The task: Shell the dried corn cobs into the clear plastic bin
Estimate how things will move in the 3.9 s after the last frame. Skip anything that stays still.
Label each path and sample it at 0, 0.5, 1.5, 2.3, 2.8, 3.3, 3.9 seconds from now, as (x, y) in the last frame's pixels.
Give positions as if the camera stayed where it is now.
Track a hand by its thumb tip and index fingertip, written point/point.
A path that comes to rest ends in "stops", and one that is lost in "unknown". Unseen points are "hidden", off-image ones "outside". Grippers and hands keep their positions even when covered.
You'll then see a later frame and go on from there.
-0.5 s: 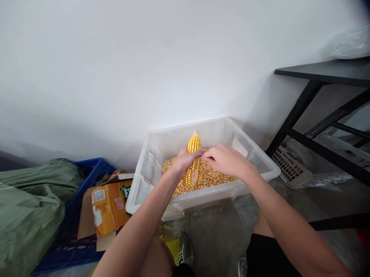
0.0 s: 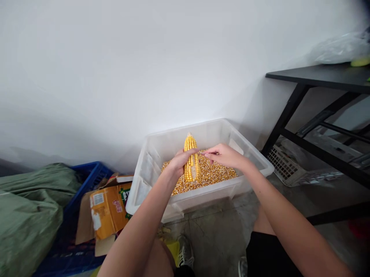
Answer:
small red-handled metal tool: (208, 154) (211, 146) (211, 146) (206, 153) (205, 150) (204, 154) hidden
left hand: (202, 151)/(200, 152) (201, 153)/(194, 149) (200, 151)/(192, 142) (192, 141)/(191, 135) (191, 139)/(195, 143) unknown
right hand: (206, 155)/(206, 161) (206, 148)/(208, 156) (207, 148)/(210, 155) (199, 160)/(198, 156) (205, 151)/(199, 151) (206, 155)/(210, 163) (212, 160)/(211, 165)

